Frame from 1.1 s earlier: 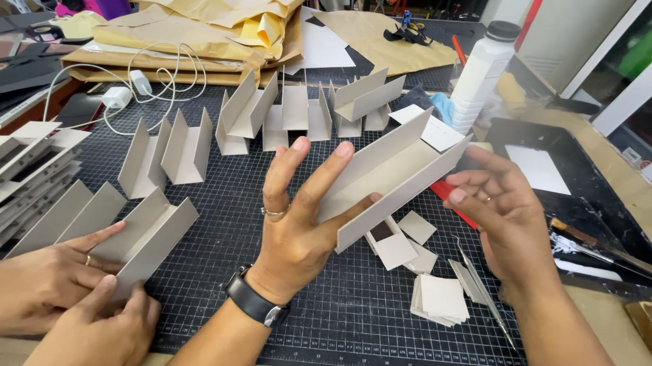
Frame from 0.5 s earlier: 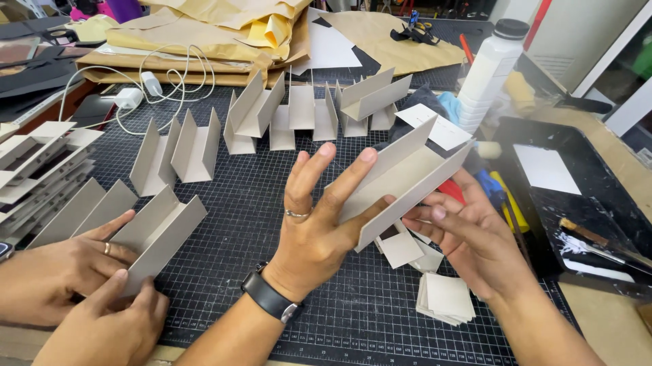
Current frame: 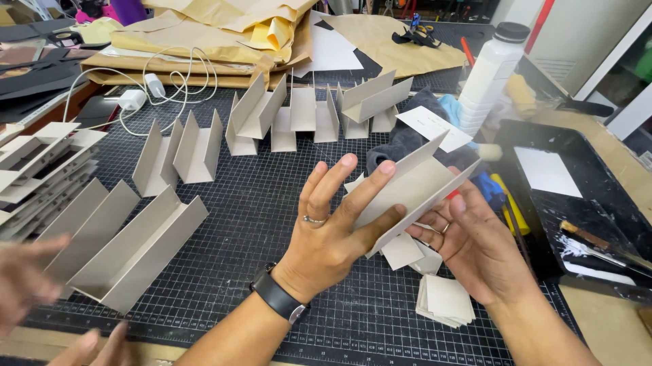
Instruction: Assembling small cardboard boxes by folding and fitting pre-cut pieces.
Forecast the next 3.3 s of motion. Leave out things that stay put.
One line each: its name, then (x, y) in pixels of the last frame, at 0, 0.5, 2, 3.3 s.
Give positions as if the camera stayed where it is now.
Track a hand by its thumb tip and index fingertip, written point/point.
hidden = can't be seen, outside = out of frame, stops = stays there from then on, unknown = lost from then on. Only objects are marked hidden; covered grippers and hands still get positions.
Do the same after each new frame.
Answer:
grey folded cardboard channel: (410, 193) (427, 201) (423, 200) (296, 245)
left hand: (394, 214)/(404, 208) (404, 224)/(408, 219) (393, 218)/(403, 219) (315, 300)/(296, 272)
right hand: (457, 200)/(437, 169) (554, 182)/(462, 149) (559, 201)/(464, 148) (471, 185)/(457, 160)

